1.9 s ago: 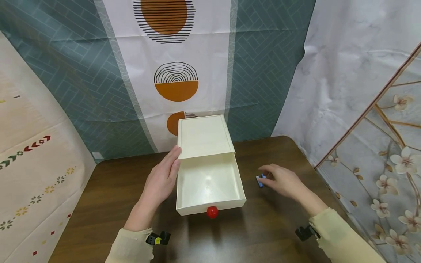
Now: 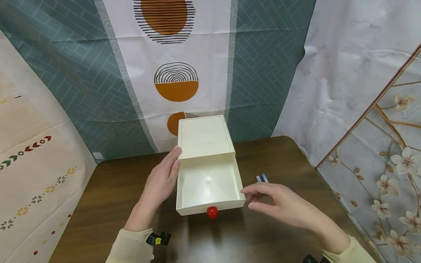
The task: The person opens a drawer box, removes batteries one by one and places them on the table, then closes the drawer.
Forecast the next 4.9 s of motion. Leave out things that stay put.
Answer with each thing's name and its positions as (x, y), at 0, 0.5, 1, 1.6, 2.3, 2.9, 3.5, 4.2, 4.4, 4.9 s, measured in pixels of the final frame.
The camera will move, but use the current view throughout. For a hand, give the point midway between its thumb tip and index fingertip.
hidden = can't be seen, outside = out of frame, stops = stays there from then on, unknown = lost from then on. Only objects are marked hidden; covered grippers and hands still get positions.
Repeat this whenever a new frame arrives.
cream drawer with red knob: (209, 187) (208, 188) (209, 188) (209, 188) (209, 188) (209, 188) (209, 183) (207, 176) (207, 174) (207, 169)
right hand: (244, 200) (243, 206) (235, 221) (219, 227) (210, 225) (209, 222) (209, 212) (206, 196) (206, 192) (205, 184)

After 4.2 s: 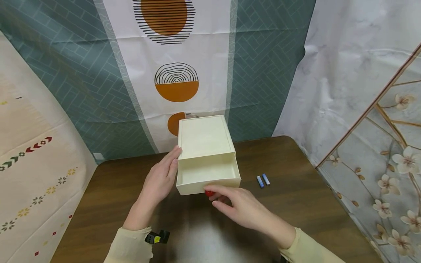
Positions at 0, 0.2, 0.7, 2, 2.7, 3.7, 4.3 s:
cream drawer with red knob: (208, 176) (208, 174) (208, 169) (207, 163) stops
right hand: (206, 197) (207, 192) (205, 184) (204, 170) (204, 169) (204, 170) (210, 172)

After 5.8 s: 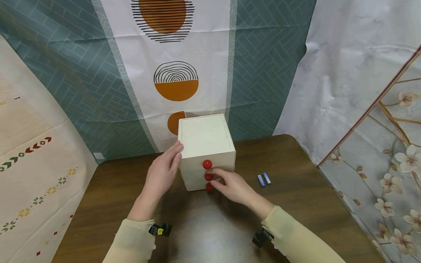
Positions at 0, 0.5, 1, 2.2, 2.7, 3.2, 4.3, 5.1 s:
cream drawer with red knob: (207, 175) (207, 175) (207, 176) (207, 177) (208, 178) (208, 180) (209, 183) (210, 187)
right hand: (207, 179) (207, 179) (207, 179) (206, 182) (206, 185) (207, 188) (208, 197) (210, 205)

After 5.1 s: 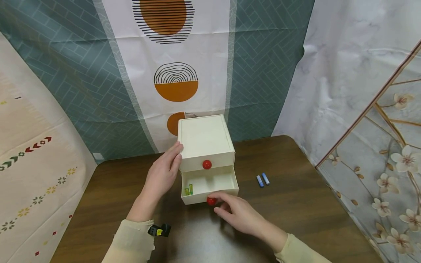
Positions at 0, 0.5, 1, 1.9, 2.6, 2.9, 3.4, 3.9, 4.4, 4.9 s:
cream drawer with red knob: (209, 186) (210, 189) (210, 190) (211, 192) (211, 195) stops
right hand: (209, 204) (210, 208) (211, 211) (212, 217) (212, 223) (213, 226) (212, 228) (213, 229) (213, 229) (217, 227)

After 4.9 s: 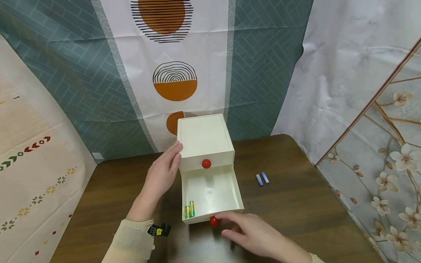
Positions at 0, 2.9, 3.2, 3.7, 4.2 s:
right hand: (216, 226) (194, 204) (193, 205) (192, 207) (190, 210)

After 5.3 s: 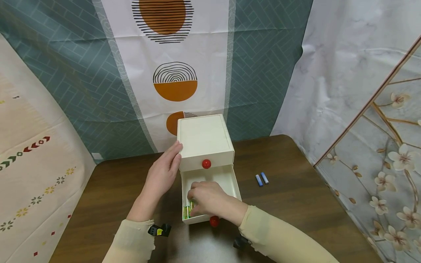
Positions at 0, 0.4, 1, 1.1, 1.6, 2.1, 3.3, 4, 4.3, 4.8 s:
green and gold battery: (192, 207) (192, 207) (193, 205) (193, 205) (191, 203) (192, 203) (192, 202) (193, 201) (196, 199) (201, 196)
right hand: (189, 210) (190, 211) (190, 209) (190, 209) (191, 207) (192, 206) (191, 205) (193, 202) (194, 200) (198, 197)

